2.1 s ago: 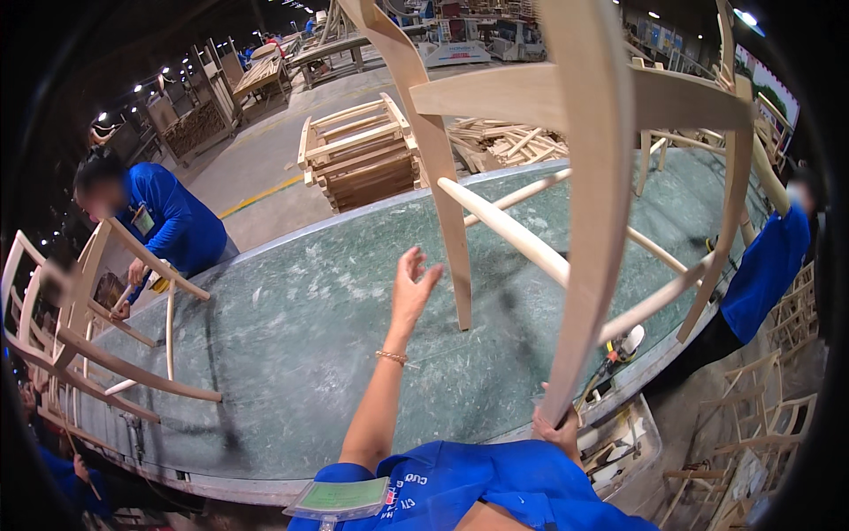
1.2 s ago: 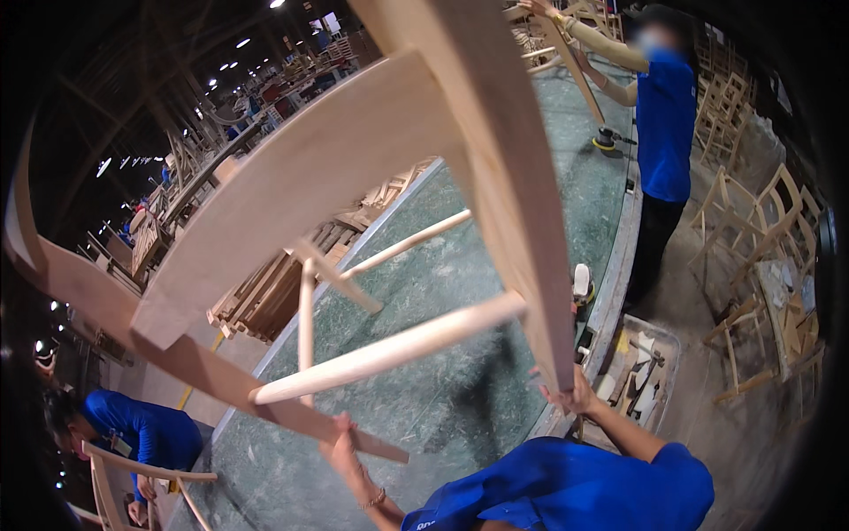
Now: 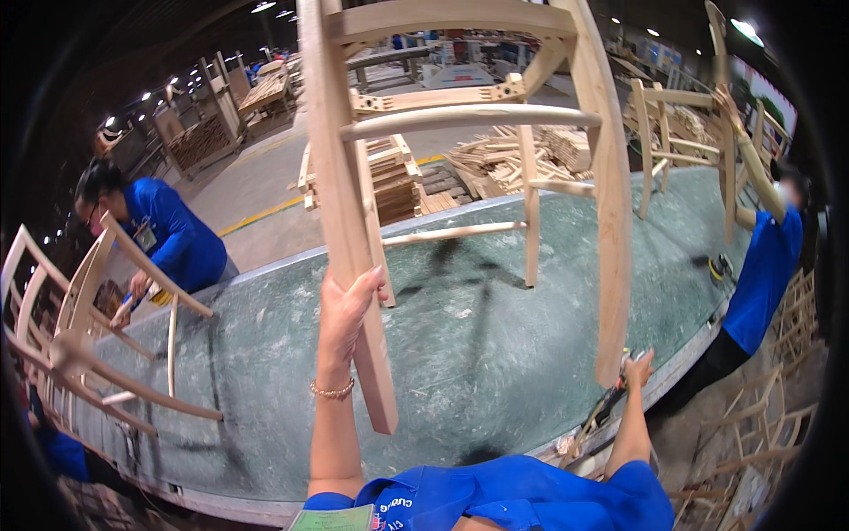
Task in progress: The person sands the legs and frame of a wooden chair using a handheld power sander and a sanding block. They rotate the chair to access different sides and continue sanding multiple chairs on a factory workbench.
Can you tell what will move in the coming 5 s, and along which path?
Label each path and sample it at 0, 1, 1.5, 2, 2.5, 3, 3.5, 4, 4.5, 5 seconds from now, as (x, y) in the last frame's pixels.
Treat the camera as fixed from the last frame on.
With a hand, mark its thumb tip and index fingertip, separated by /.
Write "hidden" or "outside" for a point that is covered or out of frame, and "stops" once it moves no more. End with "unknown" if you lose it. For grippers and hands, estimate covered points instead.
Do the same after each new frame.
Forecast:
wooden chair frame: (458, 139) (466, 167) (474, 158) (488, 160) (491, 161) (472, 162) (481, 166) (474, 153) (441, 163) (430, 161)
power sander with yellow pad: (629, 368) (388, 289) (386, 309) (352, 152) (327, 244) (414, 232) (392, 284) (539, 312) (573, 95) (580, 95)
left hand: (379, 266)/(369, 263) (345, 342)/(369, 319) (343, 330)/(376, 318) (347, 340)/(373, 322) (348, 341)/(376, 325) (343, 334)/(375, 326) (346, 328)/(354, 306) (402, 317)/(395, 290) (422, 338)/(410, 308) (419, 331)/(407, 300)
right hand: (624, 360)/(651, 345) (411, 308)/(433, 227) (413, 327)/(449, 225) (391, 148)/(455, 84) (367, 260)/(411, 143) (428, 240)/(446, 188) (414, 305)/(434, 225) (568, 321)/(573, 232) (603, 133)/(561, 126) (611, 133)/(572, 124)

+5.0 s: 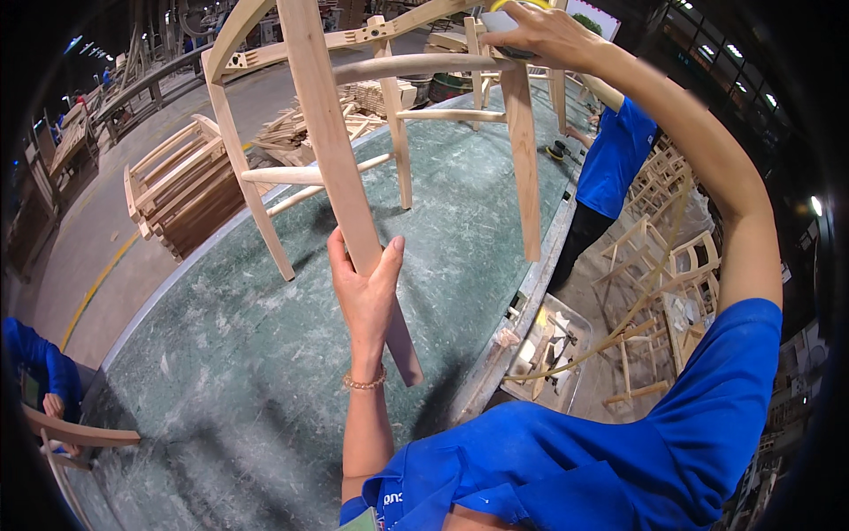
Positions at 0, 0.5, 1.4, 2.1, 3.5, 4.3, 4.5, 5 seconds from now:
wooden chair frame: (371, 80) (383, 72) (383, 70) (393, 64) (387, 71) (393, 64) (395, 63) (404, 124)
power sander with yellow pad: (515, 24) (552, 39) (521, 147) (433, 356) (436, 354) (445, 349) stops
left hand: (402, 239)/(363, 225) (403, 234)/(367, 221) (396, 234)/(361, 220) (375, 235)/(325, 216) (321, 150)/(313, 160) (381, 248)/(351, 226) (394, 246)/(358, 222) (261, 233)/(233, 229)
right hand: (516, 50)/(484, 45) (550, 63)/(506, 44) (523, 168)/(494, 157) (441, 373)/(425, 340) (433, 353)/(438, 327) (386, 356)/(378, 311) (384, 355)/(380, 316) (546, 300)/(556, 274)

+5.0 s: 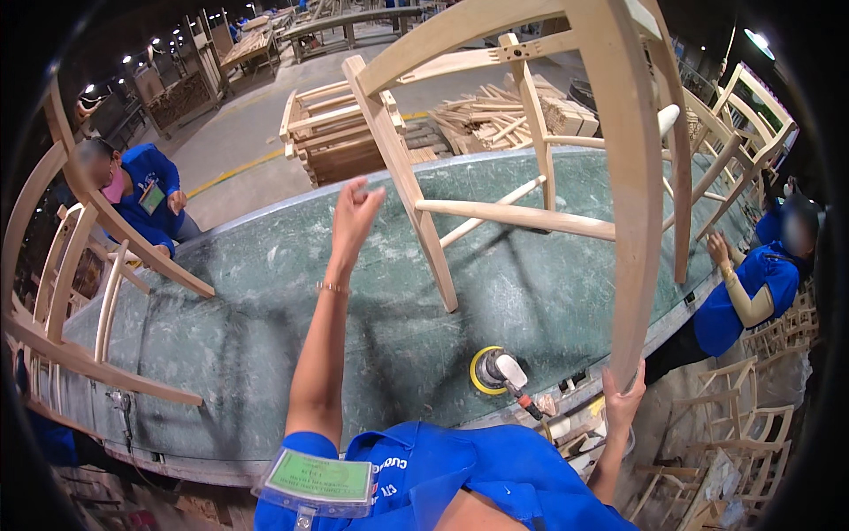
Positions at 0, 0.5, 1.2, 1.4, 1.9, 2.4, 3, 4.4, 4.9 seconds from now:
wooden chair frame: (544, 146) (557, 153) (486, 86) (488, 89) (476, 88) (474, 90) (461, 93) (462, 96) (465, 84)
small gray sanding block: hidden hidden hidden hidden hidden hidden hidden (497, 158) (560, 181)
left hand: (383, 192)/(362, 180) (419, 174)/(414, 174) (249, 180)/(232, 168) (276, 141)/(261, 134) (307, 108)/(289, 99) (310, 102)/(294, 95) (317, 97)/(297, 92) stops
right hand: (604, 371)/(626, 351) (601, 393)/(624, 383) (524, 363)/(536, 352) (532, 350)/(543, 340) (548, 329)/(556, 323) (552, 322)/(560, 317) (562, 317)/(571, 309) (499, 182)/(516, 150) (530, 180)/(560, 150)

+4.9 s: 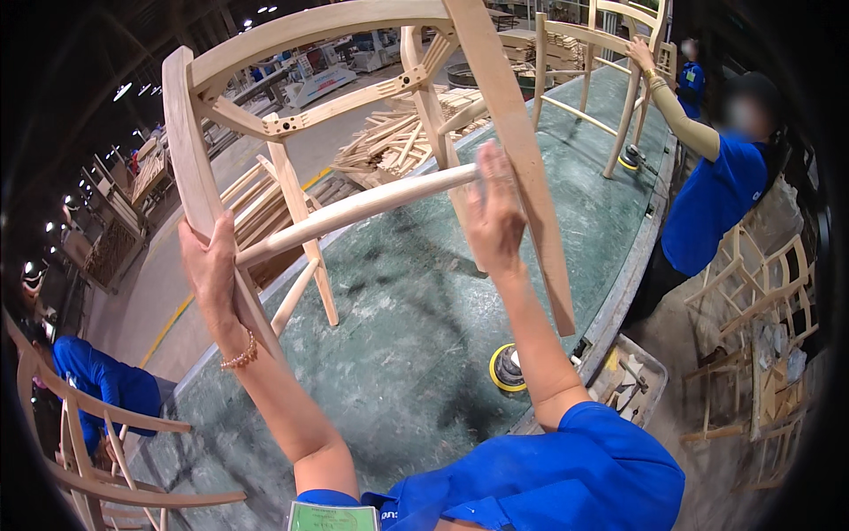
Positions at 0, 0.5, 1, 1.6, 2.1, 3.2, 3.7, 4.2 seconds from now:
wooden chair frame: (352, 133) (352, 141) (355, 136) (365, 135) (363, 126) (432, 225) (508, 88) (231, 459)
small gray sanding block: (480, 179) (447, 204) (495, 193) (451, 181) (544, 195) (596, 292) (620, 322) (566, 340)
left hand: (224, 211)/(206, 209) (223, 222)/(203, 219) (224, 223)/(205, 221) (210, 225)/(194, 218) (216, 232)/(196, 222) (412, 445)/(405, 451) (498, 327)/(481, 318) (469, 364)/(454, 349)
right hand: (453, 193)/(466, 151) (454, 212)/(462, 175) (475, 209)/(485, 171) (453, 196)/(460, 162) (539, 235)/(548, 199) (577, 291)/(609, 264) (614, 328)/(626, 306) (563, 352)/(568, 329)

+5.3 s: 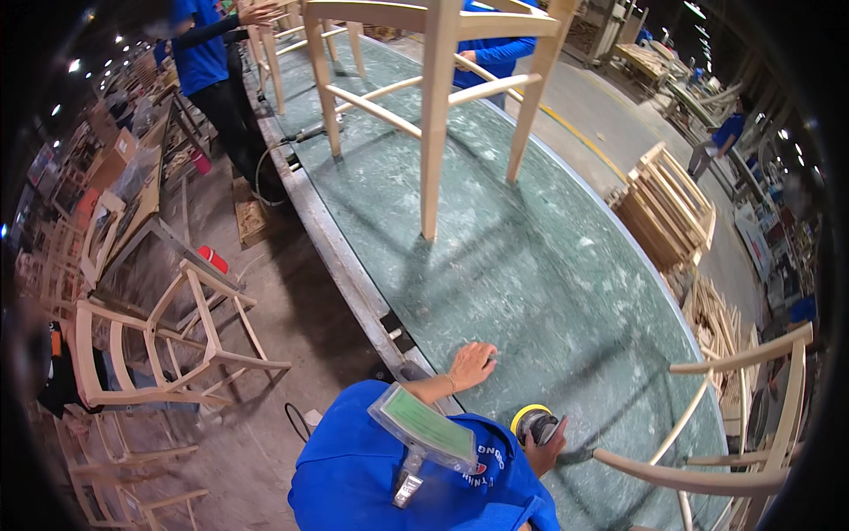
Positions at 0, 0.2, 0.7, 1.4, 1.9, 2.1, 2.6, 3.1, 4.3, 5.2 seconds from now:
wooden chair frame: (431, 66) (431, 66) (431, 66) (417, 60) (464, 80) (454, 91) (478, 92) (510, 72) (528, 94) (531, 83)
small gray sanding block: (558, 430) (580, 428) (503, 286) (455, 169) hidden hidden hidden (622, 275) (649, 171) (570, 133)
left hand: (496, 361)/(495, 350) (493, 354)/(491, 349) (418, 291)/(419, 289) (341, 272)/(343, 272) (324, 232)/(294, 216) (331, 199)/(295, 169) (340, 119)/(345, 98) (381, 66)/(374, 66) (394, 49)/(388, 55) (399, 51)/(393, 57)
right hand: (536, 437)/(572, 422) (570, 427)/(590, 416) (490, 286)/(507, 276) (446, 162)/(453, 163) (482, 221)/(494, 224) (532, 275)/(539, 273) (628, 270)/(606, 266) (617, 260)/(626, 264) (639, 175)/(667, 165) (547, 141)/(570, 120)

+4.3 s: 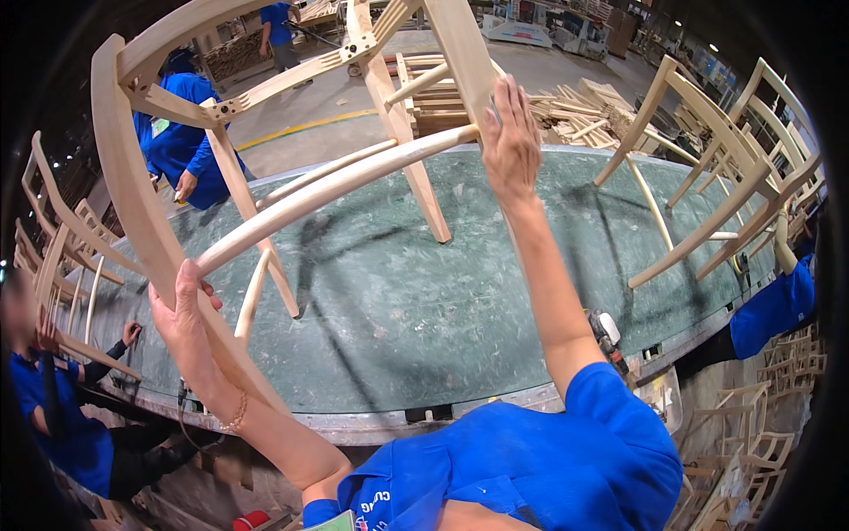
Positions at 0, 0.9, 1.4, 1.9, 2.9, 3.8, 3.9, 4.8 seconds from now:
wooden chair frame: (312, 146) (304, 136) (296, 152) (295, 151) (293, 150) (292, 150) (295, 146) (321, 142)
small gray sanding block: (495, 106) (422, 149) (381, 140) (435, 116) (402, 143) (366, 174) (478, 131) (513, 109)
left hand: (185, 256)/(182, 264) (191, 252)/(188, 260) (191, 240)/(189, 251) stops
right hand: (492, 118)/(503, 85) (407, 177)/(408, 137) (394, 151)/(384, 122) (438, 134)/(429, 112) (403, 174)/(405, 133) (384, 191)/(374, 149) (465, 141)/(468, 100) (504, 129)/(511, 105)

